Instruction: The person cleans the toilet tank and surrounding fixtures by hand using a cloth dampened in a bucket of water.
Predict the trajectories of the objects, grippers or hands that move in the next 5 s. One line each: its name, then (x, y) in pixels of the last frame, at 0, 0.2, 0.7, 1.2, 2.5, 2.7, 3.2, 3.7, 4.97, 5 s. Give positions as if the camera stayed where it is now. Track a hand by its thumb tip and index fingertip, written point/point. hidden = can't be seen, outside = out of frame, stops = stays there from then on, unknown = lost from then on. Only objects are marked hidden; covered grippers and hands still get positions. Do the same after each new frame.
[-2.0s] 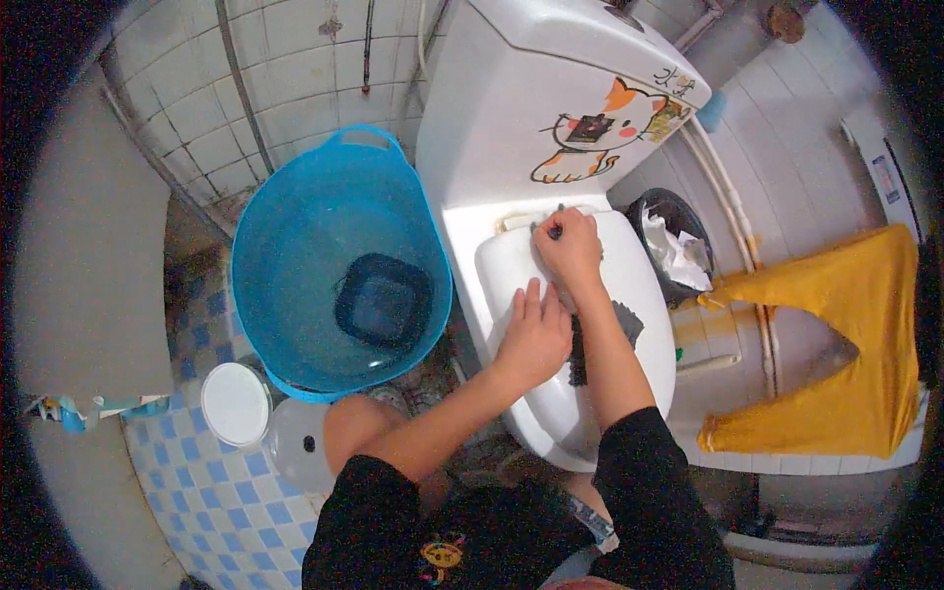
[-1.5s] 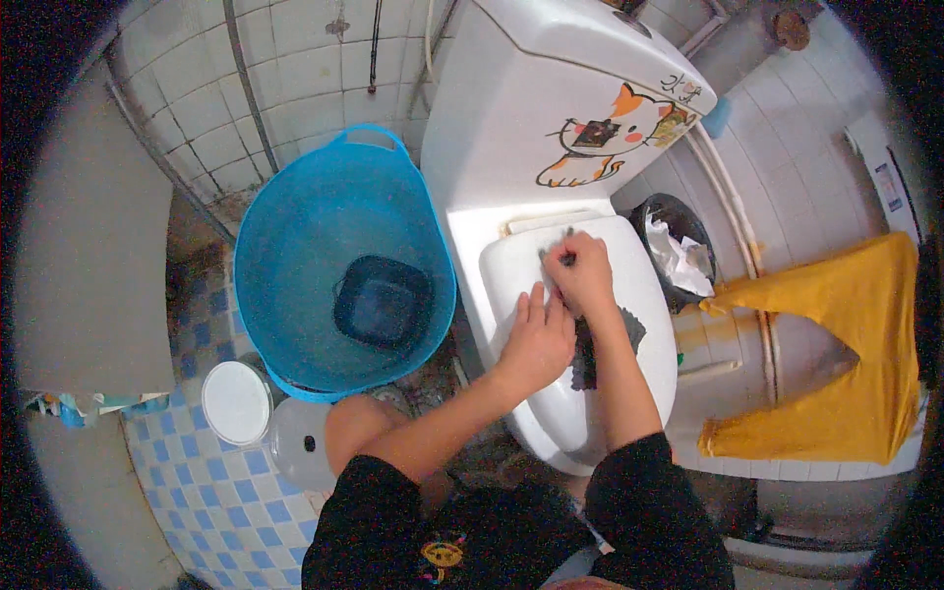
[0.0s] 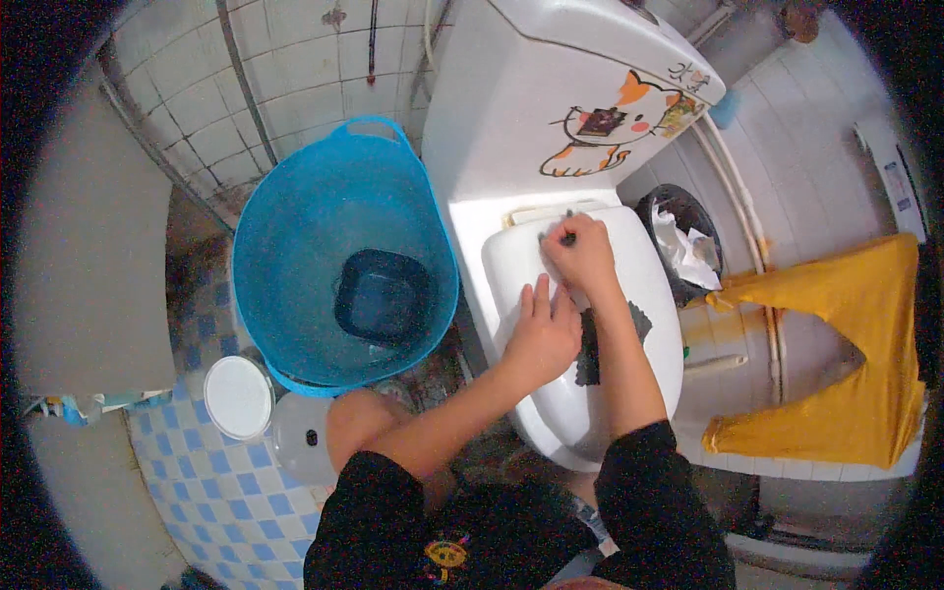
steel wool scrubber: (565, 236) (566, 243) (567, 260) (585, 243) (564, 246) (560, 253) hidden hidden (522, 245) (526, 251)
left hand: (571, 333)/(566, 303) (570, 331)/(565, 300) (568, 332)/(562, 300) (568, 333)/(564, 302) (562, 314)/(560, 294) (563, 284)/(567, 250) (520, 273)/(519, 252) (481, 258)/(481, 242) (524, 261)/(534, 248) (524, 271)/(535, 256)
right hand: (549, 242)/(558, 240) (548, 247)/(556, 248) (548, 262)/(555, 260) (569, 247)/(574, 247) (558, 254)/(566, 225) (586, 290)/(594, 253) (581, 313)/(589, 274) (554, 367)/(567, 315) (566, 371)/(578, 318) (568, 371)/(581, 317)

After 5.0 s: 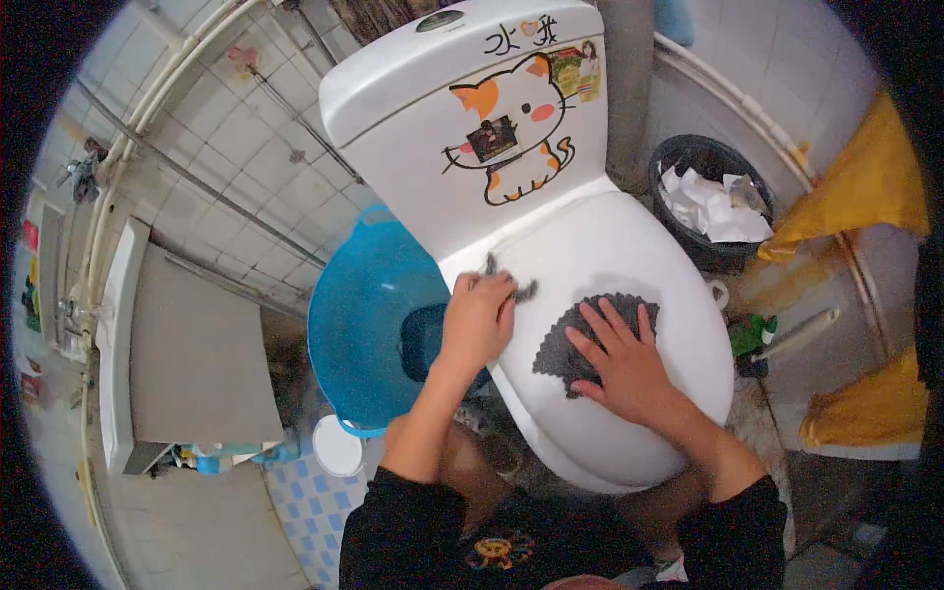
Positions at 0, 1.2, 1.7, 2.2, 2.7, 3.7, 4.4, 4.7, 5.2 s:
steel wool scrubber: (501, 283) (508, 253) (492, 253) (502, 272) (499, 267) (511, 249) (469, 268) (471, 265) (503, 289)
left hand: (505, 302)/(513, 285) (521, 270)/(523, 255) (502, 260)/(500, 252) (508, 283)/(503, 280) (503, 277)/(496, 279) (518, 255)/(512, 254) (477, 272)/(471, 273) (483, 266)/(474, 265) (511, 291)/(503, 291)

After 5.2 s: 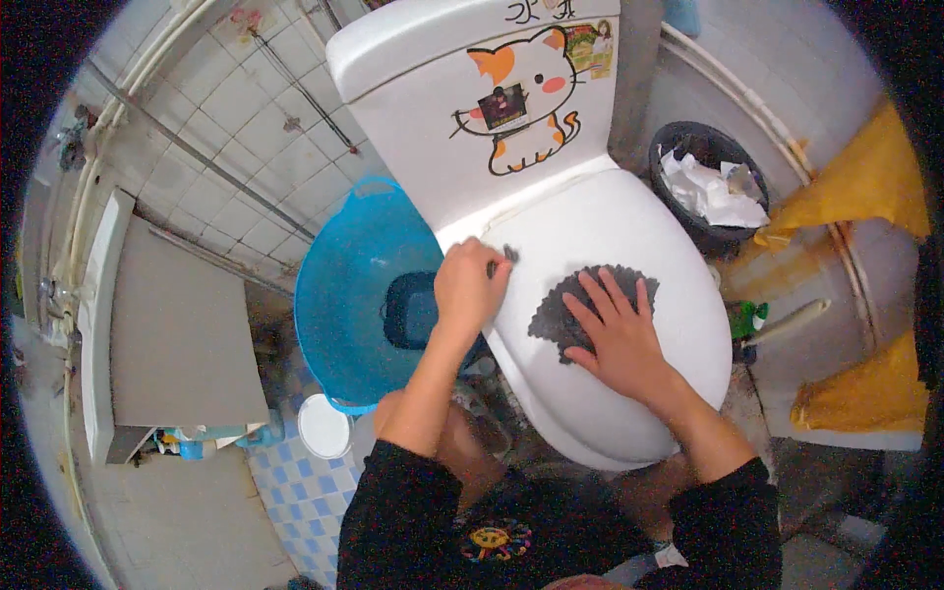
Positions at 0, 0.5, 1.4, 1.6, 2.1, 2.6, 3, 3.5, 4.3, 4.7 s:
steel wool scrubber: (500, 261) (487, 241) (522, 256) (521, 240) (550, 221) (535, 212) (528, 210) (555, 198) (481, 261) (582, 216)
left hand: (508, 264)/(499, 264) (499, 252)/(488, 249) (481, 273)/(480, 240) (507, 296)/(499, 266) (514, 301)/(502, 268) (515, 301)/(501, 268) (514, 303)/(500, 271) (528, 305)/(514, 276) (533, 324)/(519, 293) (523, 311)/(513, 311)
right hand: (568, 358)/(569, 301) (559, 359)/(560, 302) (563, 296)/(552, 263) (528, 275)/(513, 250) (542, 237)/(551, 215) (522, 224)/(541, 206) (518, 222)/(536, 205) (538, 208)/(558, 191) (480, 284)/(481, 257) (555, 231)/(572, 213)

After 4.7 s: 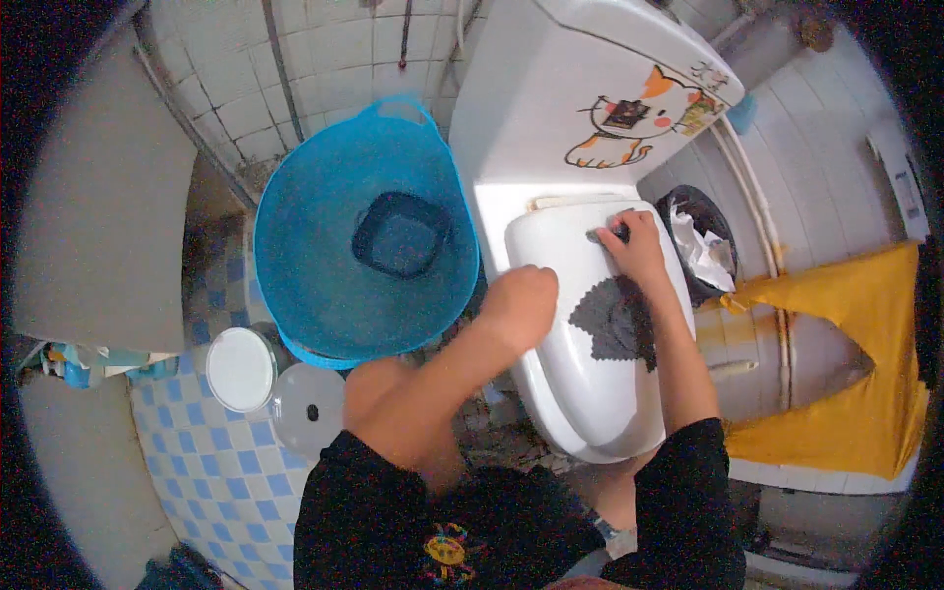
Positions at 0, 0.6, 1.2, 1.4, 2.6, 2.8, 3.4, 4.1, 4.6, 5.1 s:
steel wool scrubber: (619, 233) (616, 230) (630, 236) (631, 242) (670, 301) (675, 311) (671, 303) (664, 300) (668, 288) (569, 291)
small dark blue plastic basin: (401, 235) (401, 235) (386, 222) (390, 233) (535, 223) (530, 186) (491, 235) (507, 179) (375, 231) (378, 243)
left hand: (551, 296)/(536, 293) (362, 236)/(357, 238) (348, 225)/(340, 222) (355, 221)/(353, 221) (446, 167)/(443, 156) (445, 145)/(440, 127) (404, 204)/(411, 171) (419, 185)/(449, 117) (347, 236)/(332, 244) (556, 314)/(558, 266)
right hand: (588, 235)/(606, 226) (598, 232)/(616, 225) (614, 240)/(629, 230) (617, 245)/(632, 235) (624, 325)/(646, 298) (631, 333)/(653, 310) (634, 315)/(655, 299) (631, 311)/(653, 294) (656, 292)/(662, 284) (566, 308)/(574, 275)

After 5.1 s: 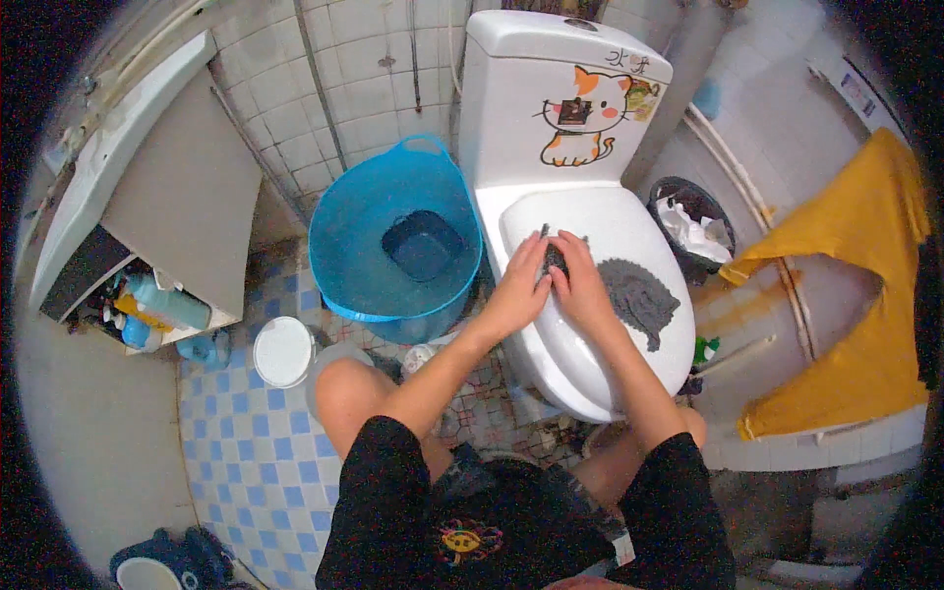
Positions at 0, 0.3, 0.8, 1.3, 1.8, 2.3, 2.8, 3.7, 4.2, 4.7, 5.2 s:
steel wool scrubber: (553, 254) (578, 254) (520, 237) (529, 266) (502, 216) (527, 273) (507, 233) (510, 260) (495, 219) (520, 288) (501, 204)
dark gray cloth with zigzag edges: (639, 298) (639, 298) (639, 298) (639, 298) (639, 298) (639, 298) (608, 275) (601, 262) stops
left hand: (548, 278)/(544, 238) (585, 276)/(576, 244) (528, 258)/(513, 238) (538, 285)/(524, 264) (511, 228)/(502, 213) (532, 293)/(520, 269) (513, 247)/(504, 237) (522, 271)/(514, 265) (506, 226)/(501, 225) (534, 305)/(520, 289) (504, 211)/(495, 203)
right hand: (554, 270)/(555, 240) (581, 262)/(583, 228) (569, 293)/(569, 252) (557, 292)/(562, 256) (554, 299)/(559, 263) (556, 298)/(559, 261) (562, 309)/(564, 263) (549, 292)/(559, 243) (546, 288)/(556, 242) stops

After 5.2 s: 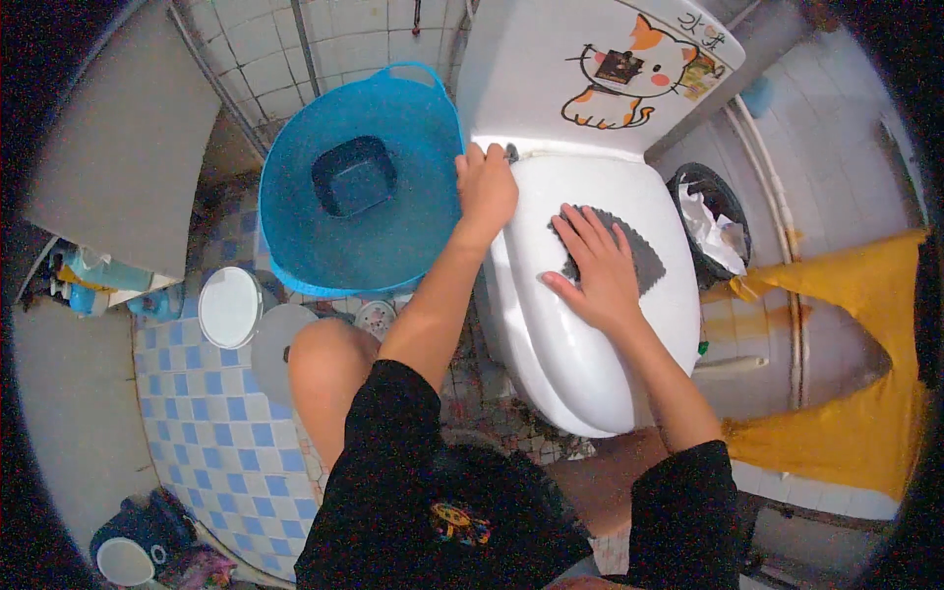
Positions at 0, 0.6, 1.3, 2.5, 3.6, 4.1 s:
steel wool scrubber: (503, 155) (516, 251) (501, 214) (499, 236) (488, 181) (506, 179)
left hand: (505, 164)/(496, 152) (525, 273)/(521, 262) (516, 229)/(509, 223) (514, 259)/(506, 249) (503, 195)/(483, 179) (508, 180)/(488, 171)

